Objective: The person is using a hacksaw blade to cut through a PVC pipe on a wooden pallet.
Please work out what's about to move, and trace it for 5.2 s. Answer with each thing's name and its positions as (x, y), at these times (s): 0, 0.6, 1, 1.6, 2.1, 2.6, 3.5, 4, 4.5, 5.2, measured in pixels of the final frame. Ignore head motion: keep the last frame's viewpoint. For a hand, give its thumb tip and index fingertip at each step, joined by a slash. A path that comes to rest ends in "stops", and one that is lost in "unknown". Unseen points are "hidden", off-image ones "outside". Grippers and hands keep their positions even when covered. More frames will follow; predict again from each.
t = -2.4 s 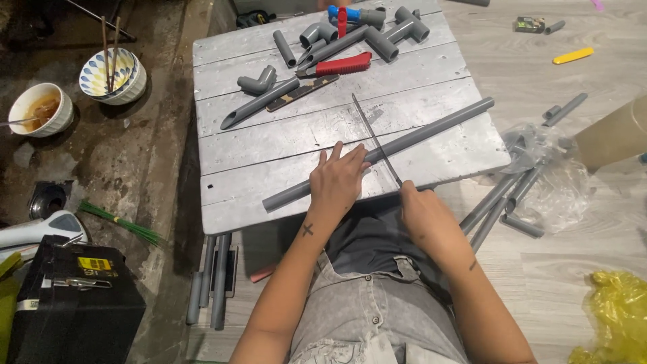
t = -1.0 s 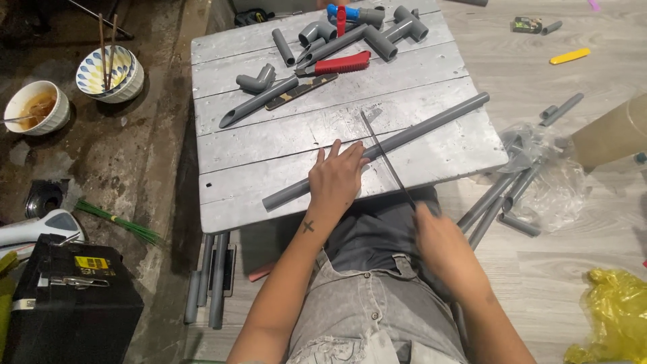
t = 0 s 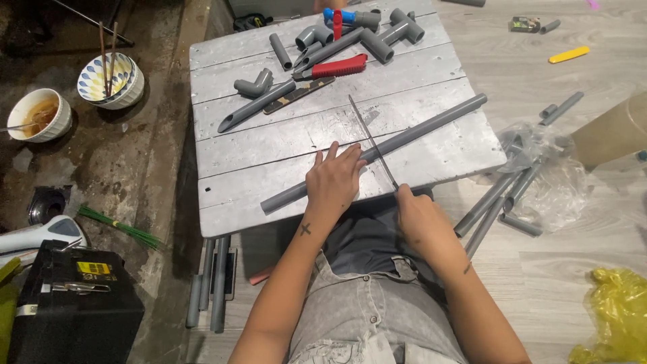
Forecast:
hacksaw blade: (376, 149) (378, 150) (396, 181) (393, 180) (379, 152) (378, 149) (400, 184) (387, 169) (377, 152) (383, 165)
right hand: (409, 206)/(408, 206) (404, 211)/(408, 207) (428, 239)/(432, 242) (423, 238)/(432, 243) (406, 208)/(407, 211) (407, 205)/(408, 210) (436, 241)/(434, 245) (421, 224)/(419, 225) (409, 207)/(406, 208) (416, 220)/(415, 218)

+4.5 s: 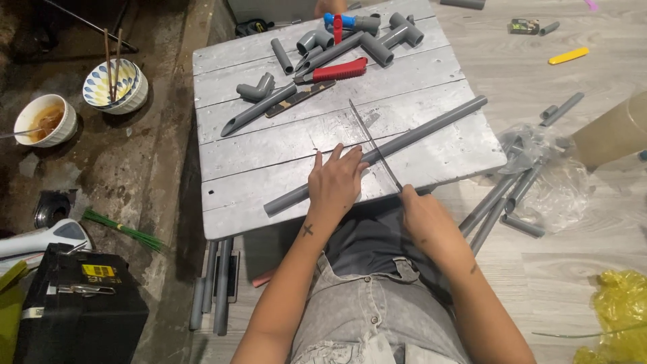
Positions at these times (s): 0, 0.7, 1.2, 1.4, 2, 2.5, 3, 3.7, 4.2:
hacksaw blade: (379, 153) (385, 166) (378, 153) (400, 185) (390, 170) (393, 174) (393, 176) (404, 184) (393, 171)
right hand: (411, 207)/(409, 208) (419, 220)/(418, 219) (412, 212)/(410, 208) (436, 241)/(435, 242) (422, 219)/(423, 224) (427, 226)/(428, 232) (427, 238)/(430, 236) (442, 238)/(443, 243) (427, 227)/(430, 230)

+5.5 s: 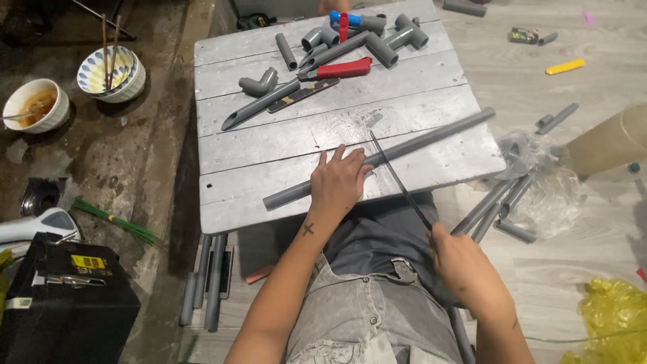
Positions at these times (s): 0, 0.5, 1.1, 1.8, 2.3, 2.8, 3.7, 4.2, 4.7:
hacksaw blade: (402, 186) (399, 178) (403, 186) (407, 193) (406, 189) (403, 183) (404, 188) (405, 188) (394, 171)
right hand: (432, 238)/(436, 243) (432, 237)/(430, 237) (434, 244)/(440, 248) (442, 246)/(445, 256) (438, 244)/(440, 247) (438, 238)/(437, 245) (431, 239)/(442, 247) (433, 239)/(448, 250) (424, 223)/(426, 229)

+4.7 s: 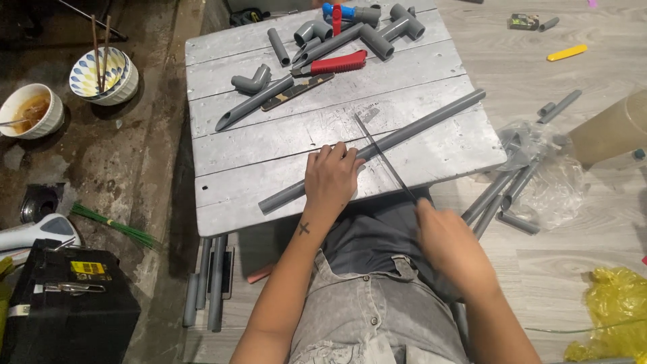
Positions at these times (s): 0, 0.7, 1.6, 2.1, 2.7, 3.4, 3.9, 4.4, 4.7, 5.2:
hacksaw blade: (390, 167) (374, 144) (407, 190) (409, 194) (412, 194) (451, 184) (424, 152) (396, 118) (387, 87) (387, 87)
long gray PVC pipe: (373, 150) (373, 150) (374, 150) (374, 149) (377, 150) (373, 146) (363, 156) (354, 159) (351, 155) (428, 142)
left hand: (362, 158)/(354, 152) (364, 158)/(355, 153) (364, 157)/(355, 154) (359, 158)/(351, 156) (360, 158)/(352, 156) (352, 154)/(349, 151) (351, 158)/(343, 150) (336, 164)/(331, 153) (331, 163)/(330, 152) (336, 172)/(345, 169)
right hand: (421, 218)/(423, 225) (410, 194)/(409, 197) (441, 248)/(442, 251) (440, 251)/(446, 253) (440, 252)/(447, 257) (481, 249)/(484, 255) (478, 217)/(483, 218) (439, 145)/(435, 129) (380, 151)/(379, 133) (396, 154)/(388, 145)

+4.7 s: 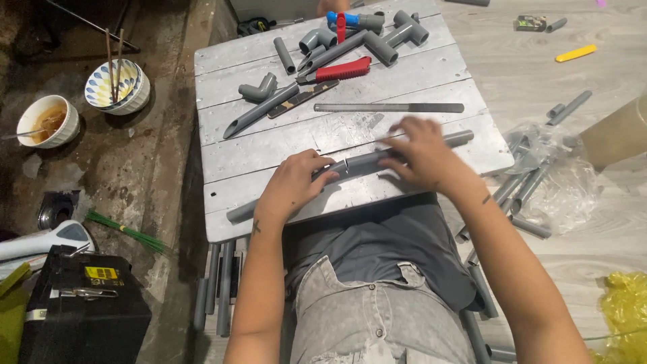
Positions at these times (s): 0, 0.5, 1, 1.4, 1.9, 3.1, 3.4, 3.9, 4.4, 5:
long gray PVC pipe: (354, 165) (432, 151) (566, 128) (530, 153) (524, 166) (438, 159) (302, 132) (273, 141) (279, 136) (560, 106)
shorter gray PVC pipe section: hidden (294, 201) (283, 204) (280, 164) (258, 159) (258, 159) (258, 159) (258, 159) (258, 159) (273, 194)
white wooden plank table: (346, 125) (346, 125) (346, 125) (346, 125) (346, 126) (353, 153) stops
worn black flat file: (303, 99) (303, 99) (303, 99) (303, 99) (303, 99) (303, 99) (303, 99) (312, 145) (359, 118) (587, 155)
left hand: (334, 173)/(333, 162) (339, 183)/(349, 179) (309, 193)/(320, 198) (325, 170)/(326, 155) (208, 188)/(199, 179) (264, 181)/(261, 172) (308, 152)/(315, 125) (298, 141)/(297, 131) (308, 144)/(309, 121) (290, 200)/(292, 188)
right hand: (384, 160)/(382, 142) (399, 163)/(391, 155) (534, 132)/(536, 113) (499, 148)/(508, 141) (497, 148)/(502, 156) (447, 189)/(433, 122) (317, 165)/(321, 75) (346, 152)/(328, 133) (334, 161)/(327, 117) (535, 163)/(525, 160)

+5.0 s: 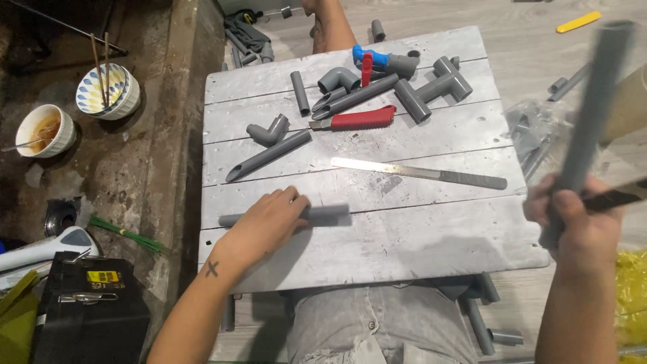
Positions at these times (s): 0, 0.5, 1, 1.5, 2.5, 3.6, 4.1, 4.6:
long gray PVC pipe: (586, 136) (534, 173) (559, 171) (550, 173) (534, 174) (525, 179) (529, 180) (548, 178)
shorter gray PVC pipe section: (285, 216) (417, 140) (423, 138) stops
worn black flat file: (612, 198) (572, 217) (598, 209) (591, 213) (577, 208) (571, 212) (574, 214) (594, 214)
left hand: (302, 224)/(304, 211) (433, 157)/(448, 140) (464, 305)/(478, 251) (386, 249)/(383, 202) (401, 263)/(399, 215) (170, 254)/(172, 233) (189, 242)/(179, 198) (480, 290)/(489, 235)
right hand: (555, 196)/(544, 187) (521, 217)/(516, 209) (540, 210)/(531, 205) (534, 212)/(525, 206) (524, 214)/(517, 208) (518, 217)/(512, 211) (521, 218)/(514, 212) (536, 216)/(527, 210)

